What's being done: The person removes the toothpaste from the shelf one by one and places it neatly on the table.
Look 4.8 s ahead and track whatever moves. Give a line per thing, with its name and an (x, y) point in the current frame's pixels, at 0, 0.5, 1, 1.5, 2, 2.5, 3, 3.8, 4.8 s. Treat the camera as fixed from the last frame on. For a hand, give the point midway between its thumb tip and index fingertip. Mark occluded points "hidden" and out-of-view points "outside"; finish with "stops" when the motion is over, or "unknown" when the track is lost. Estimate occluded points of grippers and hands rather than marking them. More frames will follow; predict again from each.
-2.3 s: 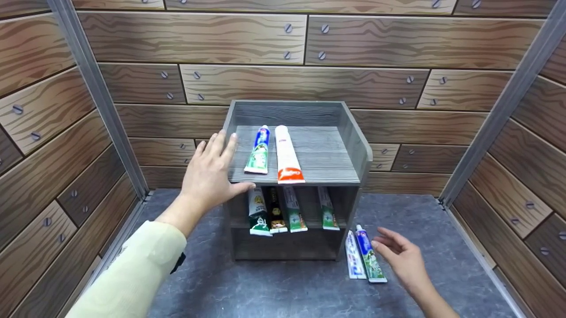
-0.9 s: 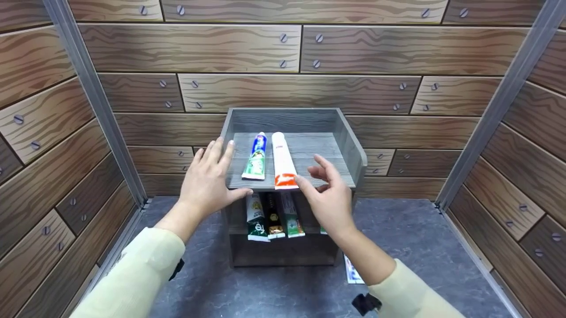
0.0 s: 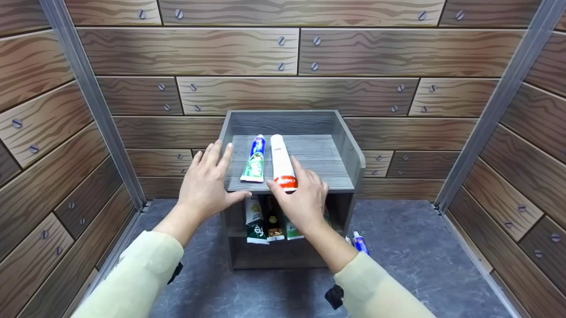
white and red toothpaste tube: (281, 163) (280, 163) (281, 164) (282, 165) (290, 176) (299, 182) (310, 188) (352, 178) (407, 182)
right hand: (289, 173) (282, 179) (286, 178) (292, 182) (299, 192) (311, 198) (326, 207) (371, 205) (421, 204)

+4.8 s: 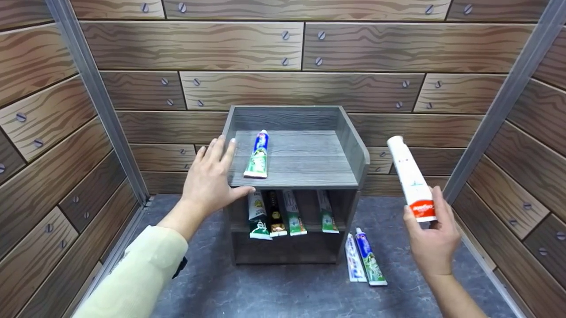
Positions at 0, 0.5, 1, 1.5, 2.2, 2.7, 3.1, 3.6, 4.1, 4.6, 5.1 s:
white and red toothpaste tube: (411, 178) (400, 201) (391, 222) (395, 238) (385, 246) (387, 252) (388, 252) (393, 255) (392, 254) (389, 254) (384, 253)
right hand: (426, 201) (417, 219) (408, 239) (403, 253) (399, 261) (399, 269) stops

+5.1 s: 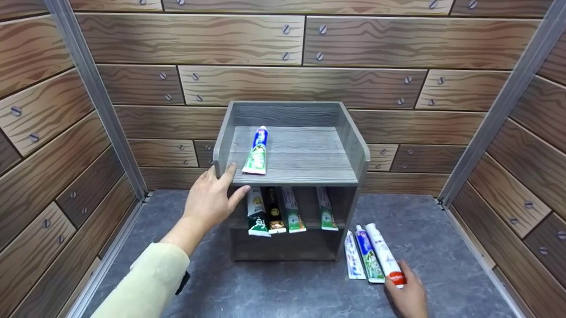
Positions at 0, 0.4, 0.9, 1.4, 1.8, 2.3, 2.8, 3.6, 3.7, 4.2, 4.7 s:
right hand: (400, 270) (403, 261) (380, 238) (351, 220) (332, 206) (298, 169) (277, 149) (265, 150) (264, 151) (270, 154) (274, 155)

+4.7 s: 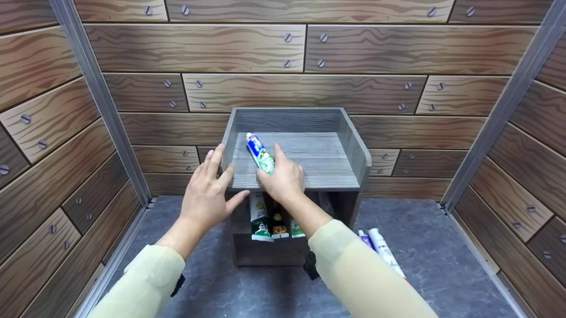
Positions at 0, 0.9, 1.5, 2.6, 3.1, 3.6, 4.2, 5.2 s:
blue and green toothpaste tube: (261, 155) (273, 161) (299, 166) (410, 164) (418, 200) (418, 230) (409, 253) (405, 257)
right hand: (276, 160) (289, 169) (315, 176) (422, 180) (429, 213) (428, 241) (421, 261) (417, 268)

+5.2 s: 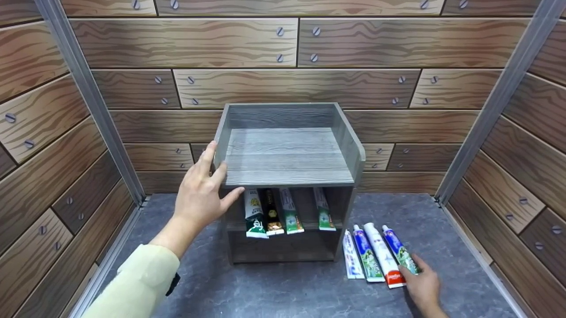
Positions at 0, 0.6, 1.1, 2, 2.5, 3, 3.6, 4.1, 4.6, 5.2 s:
left hand: (244, 180) (244, 180) (244, 180) (245, 180) (244, 180) (247, 177) (254, 167) stops
right hand: (411, 261) (411, 261) (410, 262) (409, 262) (411, 255) (399, 242) (375, 236) (356, 235) (344, 228) (337, 222)

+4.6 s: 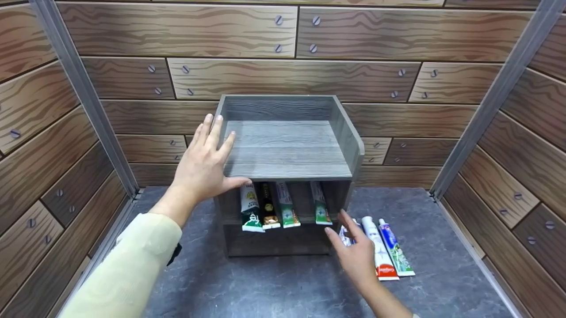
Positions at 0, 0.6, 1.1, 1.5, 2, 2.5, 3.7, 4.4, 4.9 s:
white and green toothpaste tube: (319, 203) (319, 203) (319, 203) (319, 203) (318, 204) (318, 203) (330, 223) (367, 247) (399, 245)
right hand: (341, 222) (334, 216) (329, 215) (326, 211) (322, 208) (327, 209) (344, 230) (383, 256) (412, 252)

